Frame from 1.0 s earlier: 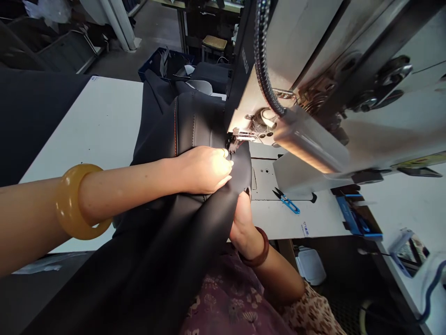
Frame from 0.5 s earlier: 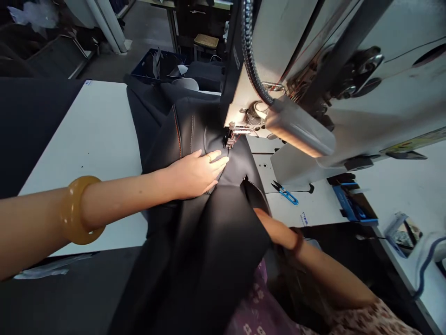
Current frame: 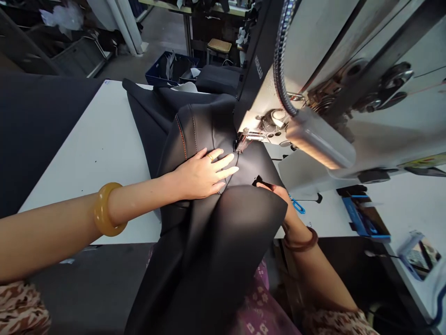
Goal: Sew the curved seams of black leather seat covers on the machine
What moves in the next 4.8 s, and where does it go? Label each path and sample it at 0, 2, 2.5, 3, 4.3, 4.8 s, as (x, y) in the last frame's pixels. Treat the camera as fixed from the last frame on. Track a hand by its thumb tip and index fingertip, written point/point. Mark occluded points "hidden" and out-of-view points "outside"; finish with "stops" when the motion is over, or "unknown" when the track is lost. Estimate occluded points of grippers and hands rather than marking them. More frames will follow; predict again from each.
black leather seat cover: (206, 195) (218, 169) (216, 171) (214, 174) (218, 169) (213, 164)
left hand: (224, 182)/(236, 171) (235, 186)/(235, 179) (261, 234)/(264, 226) (245, 271)/(227, 266) (231, 185)/(237, 166) (229, 177)/(237, 165)

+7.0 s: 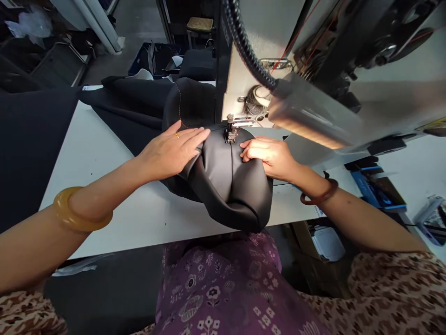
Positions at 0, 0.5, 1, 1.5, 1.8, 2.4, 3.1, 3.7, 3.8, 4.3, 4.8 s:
black leather seat cover: (199, 154) (192, 154) (188, 158) (191, 162) (202, 156) (198, 151) (195, 141) (192, 137) (189, 136) (191, 133) (189, 143)
left hand: (195, 151)/(209, 138) (187, 166)/(195, 151) (196, 170)/(196, 145) (197, 178)/(213, 166) (223, 207)/(218, 215) (231, 198)/(232, 197) (212, 183)/(229, 180) (205, 188)/(229, 174) (204, 184)/(225, 174) (199, 169)/(223, 161) (200, 151)/(208, 128)
right hand: (254, 156)/(245, 165) (269, 177)/(253, 167) (219, 225)/(239, 228) (274, 248)/(304, 225) (252, 213)/(255, 215) (246, 204)/(253, 216) (254, 195)/(258, 200) (257, 173)/(245, 175) (257, 172)/(245, 175) (255, 157)/(246, 164) (253, 177)/(235, 181)

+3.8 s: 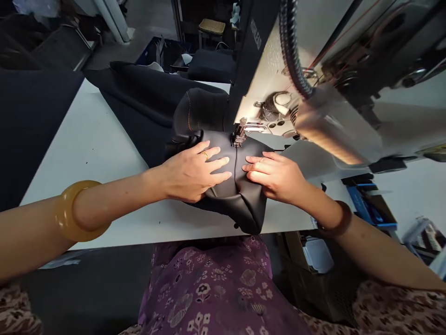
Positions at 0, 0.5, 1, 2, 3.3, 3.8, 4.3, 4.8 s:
black leather seat cover: (195, 135) (197, 132) (194, 142) (190, 139) (184, 146) (181, 154) (177, 153) (174, 148)
left hand: (205, 184)/(228, 177) (201, 169)/(226, 164) (203, 151)/(213, 129) (208, 175)/(215, 181) (201, 171)/(205, 155) (233, 181)/(226, 179) (233, 177)/(228, 171) (234, 165)/(231, 169)
right hand: (261, 178)/(248, 179) (260, 162)/(250, 169) (256, 182)/(238, 185) (254, 175)/(248, 178) (258, 192)/(242, 193) (245, 200)/(244, 190) (242, 198)/(245, 190) (253, 192)/(261, 175)

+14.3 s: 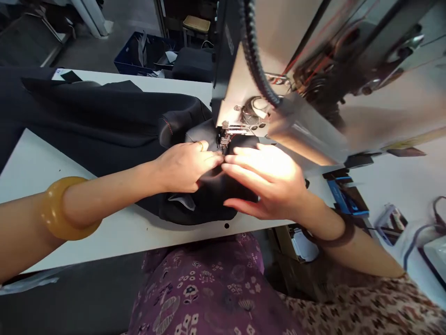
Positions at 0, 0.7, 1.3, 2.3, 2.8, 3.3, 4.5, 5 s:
black leather seat cover: (167, 138) (159, 142) (158, 149) (159, 151) (162, 139) (161, 138) (162, 157) (147, 197)
left hand: (204, 175)/(217, 165) (209, 164)/(224, 158) (213, 167)/(222, 159) (209, 152)/(201, 157) (207, 154)/(214, 160) (206, 156)/(221, 155) (170, 141)/(170, 136) (173, 149)/(178, 140)
right hand: (244, 181)/(243, 175) (231, 189)/(233, 186) (219, 198)/(233, 178) (231, 182)/(222, 166) (233, 174)/(222, 164) (234, 170)/(228, 170) (239, 172)/(223, 155) (235, 176)/(224, 162)

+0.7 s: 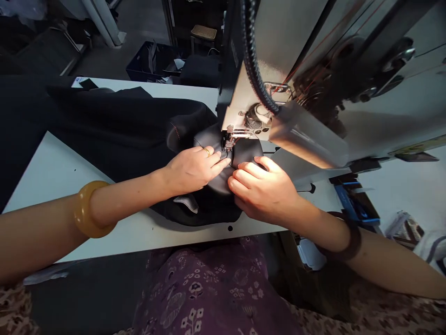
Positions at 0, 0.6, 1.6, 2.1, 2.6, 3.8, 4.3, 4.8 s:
black leather seat cover: (167, 144) (166, 152) (167, 153) (170, 142) (168, 141) (169, 159) (155, 196) (164, 192)
left hand: (214, 166)/(228, 161) (218, 169)/(226, 162) (213, 154)/(206, 159) (212, 156)/(218, 162) (211, 158)/(225, 158) (177, 144)/(177, 139) (180, 152)/(185, 143) (210, 155)/(206, 163)
right hand: (234, 191)/(237, 188) (223, 199)/(236, 180) (235, 184)/(226, 168) (237, 176)/(226, 166) (238, 173)/(231, 172) (243, 174)/(227, 157) (239, 179)/(228, 164) (243, 165)/(229, 159)

